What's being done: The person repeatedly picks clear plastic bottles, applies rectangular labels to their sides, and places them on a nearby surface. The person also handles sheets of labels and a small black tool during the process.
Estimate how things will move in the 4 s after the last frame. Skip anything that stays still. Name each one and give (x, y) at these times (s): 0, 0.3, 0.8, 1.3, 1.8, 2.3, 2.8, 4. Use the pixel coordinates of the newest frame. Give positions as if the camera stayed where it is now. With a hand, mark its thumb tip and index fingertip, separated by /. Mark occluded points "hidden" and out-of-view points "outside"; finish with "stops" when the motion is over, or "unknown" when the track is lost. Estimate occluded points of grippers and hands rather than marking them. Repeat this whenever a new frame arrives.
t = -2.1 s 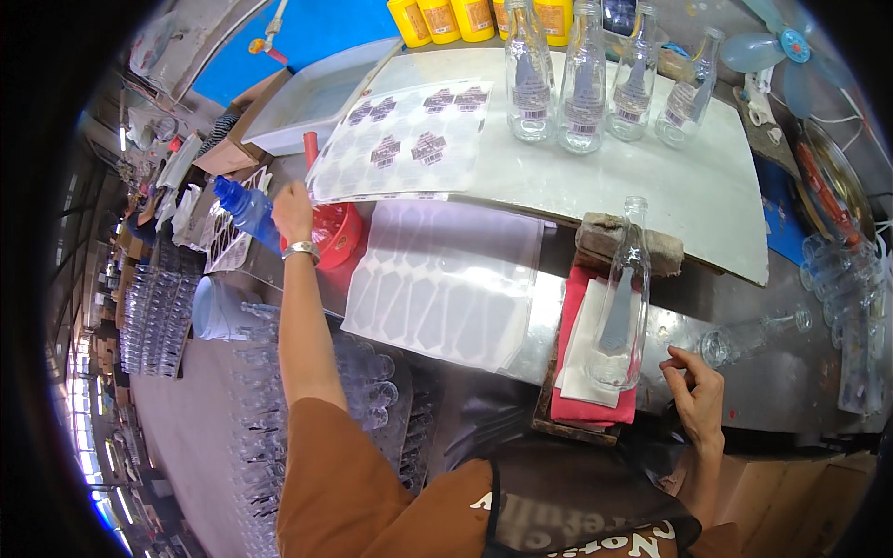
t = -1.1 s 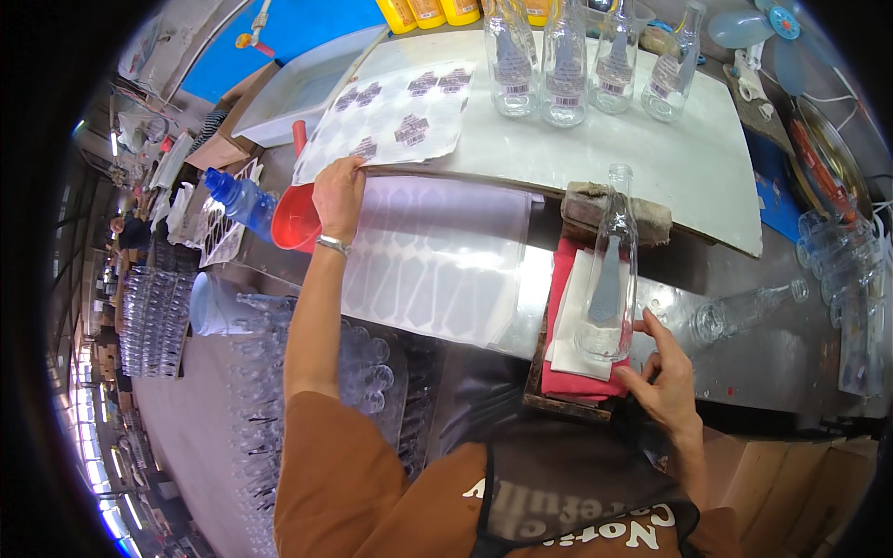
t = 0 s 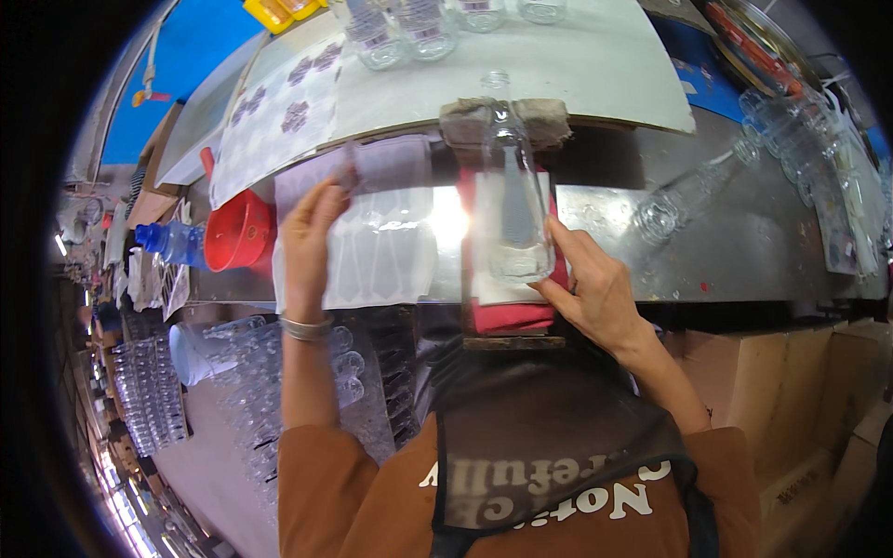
clear bottle: (513, 188) (511, 166) (509, 186) (508, 184) (510, 183) (514, 182) (514, 191) (511, 173)
small black scraper: hidden hidden hidden hidden (573, 286) (604, 230) (557, 159) (505, 293)
clear barcode label: (345, 170) (395, 174) (510, 192) (519, 209) stops
left hand: (336, 192)/(338, 173) (514, 254)/(521, 189) (518, 231)/(520, 177) (489, 214)/(493, 169) (509, 223)/(511, 172) (509, 222)/(510, 172) (512, 223)/(505, 166) (523, 288)/(441, 195)
right hand: (543, 281)/(553, 216) (539, 279)/(550, 214) (539, 277)/(552, 208) (552, 214)/(548, 186) (531, 215)/(537, 184) (602, 166)/(577, 177) (563, 153)/(555, 125) (523, 225)/(520, 216)

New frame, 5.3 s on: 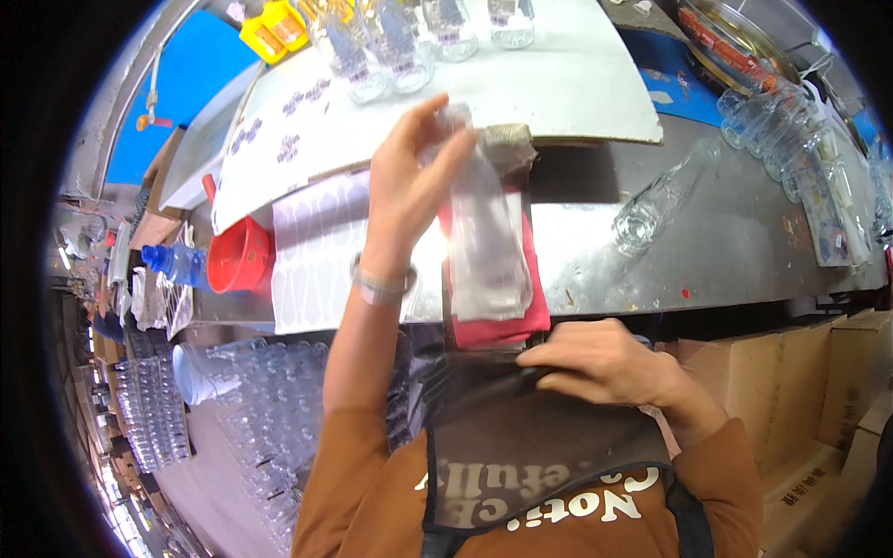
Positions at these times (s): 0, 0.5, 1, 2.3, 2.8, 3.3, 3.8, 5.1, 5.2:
clear bottle: (481, 223) (465, 20) (386, 44) stops
clear bottle: (660, 202) (660, 202) (659, 202) (493, 213) stops
small black scraper: (537, 346) (719, 268) (702, 240) (570, 328) (584, 336) (592, 333) (553, 313) (589, 173) (596, 171)
white translucent cover sheet: (321, 254) (321, 254) (321, 254) (321, 254) (333, 260) (337, 231) (298, 144) (405, 146) (408, 144)
clear barcode label: (486, 251) (468, 51) hidden hidden hidden hidden hidden hidden hidden
left hand: (474, 136)/(455, 105) outside (520, 89)/(478, 14) (424, 275)/(413, 238) (403, 319)/(398, 300) (333, 222)/(329, 218) (180, 60)/(187, 58) (322, 235)/(330, 234) (310, 240)/(319, 239)
right hand: (551, 371)/(540, 352) (733, 197)/(731, 171) (690, 146)/(685, 124) (547, 272)/(551, 232) (569, 265)/(561, 243) (579, 266)/(570, 251) (519, 243)/(512, 194) (546, 75)/(535, 90) (554, 76)/(541, 88)

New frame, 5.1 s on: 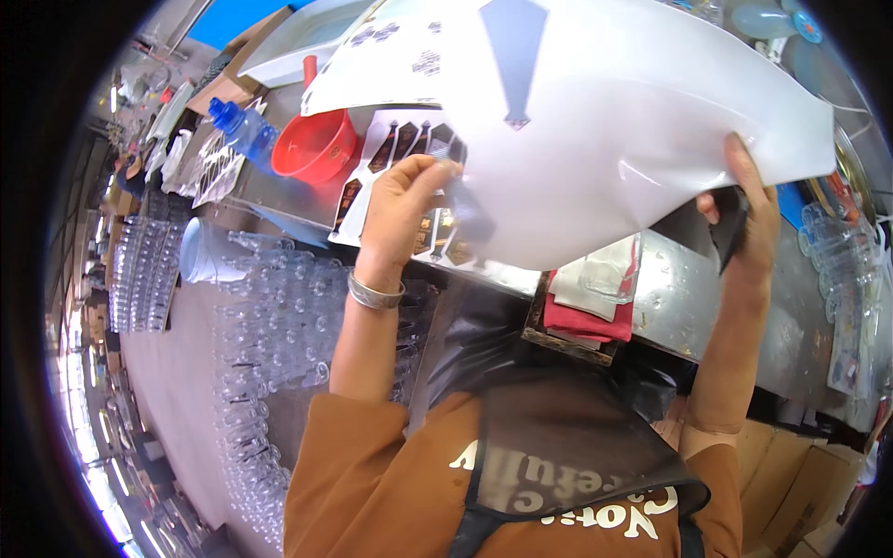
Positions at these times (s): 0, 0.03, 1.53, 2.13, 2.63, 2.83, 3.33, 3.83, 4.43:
clear bottle: (614, 272) (614, 272) (614, 272) (614, 272) (614, 272) (614, 272) (614, 272) (631, 221) (638, 212)
small black scraper: (727, 226) (731, 226) (673, 246) (714, 292) (787, 322) (799, 323) (824, 325) hidden hidden
white translucent cover sheet: (614, 126) (614, 125) (539, 164) (617, 195) (685, 216) (762, 231) (874, 271) stops
black tie-shaped label: (513, 49) (523, 43) (436, 130) (492, 139) (367, 113) (273, 123) (299, 125) (389, 145) (613, 238)
left hand: (443, 163)/(450, 166) (423, 163)/(431, 167) (420, 119)/(407, 88) (508, 120)/(495, 107) (354, 98)/(356, 106) (265, 120)/(261, 130) (311, 123)/(306, 136) (615, 188)/(625, 176) (602, 223)/(607, 188)
right hand: (733, 135)/(710, 138) (736, 138)/(713, 138) (661, 151)/(641, 162) (714, 195)/(684, 206) (790, 255)/(794, 216) (873, 286)/(863, 249) (852, 271)/(833, 238) (604, 311)/(637, 245) (643, 189)/(622, 191)

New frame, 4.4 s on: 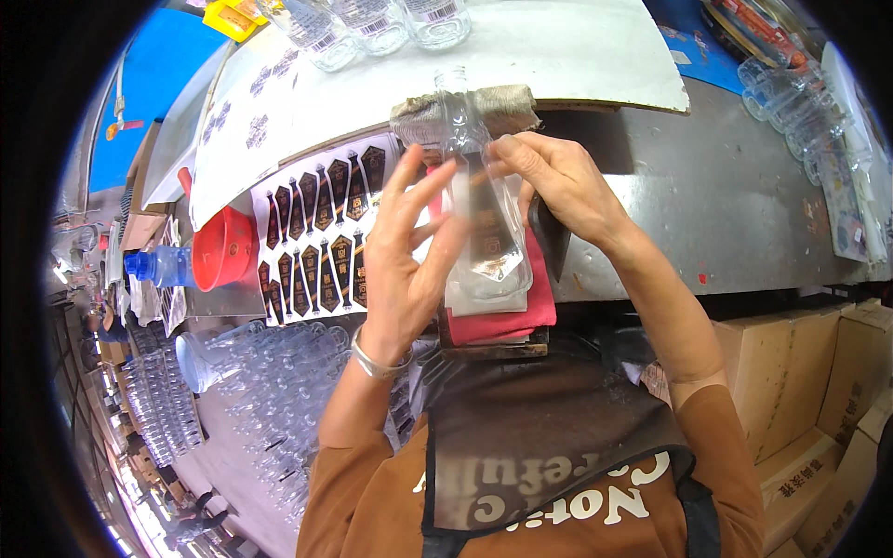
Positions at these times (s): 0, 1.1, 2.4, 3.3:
small black scraper: hidden (571, 299) (562, 309) (488, 93)
black tie-shaped label: (486, 223) (489, 214) (483, 202) (492, 215)
left hand: (456, 219)/(449, 174) (494, 260)/(443, 187) (476, 240)/(445, 184) (503, 256)/(430, 182)
right hand: (498, 150)/(490, 155) (517, 227)/(510, 207) (512, 229)/(510, 203) (494, 112)/(467, 80)

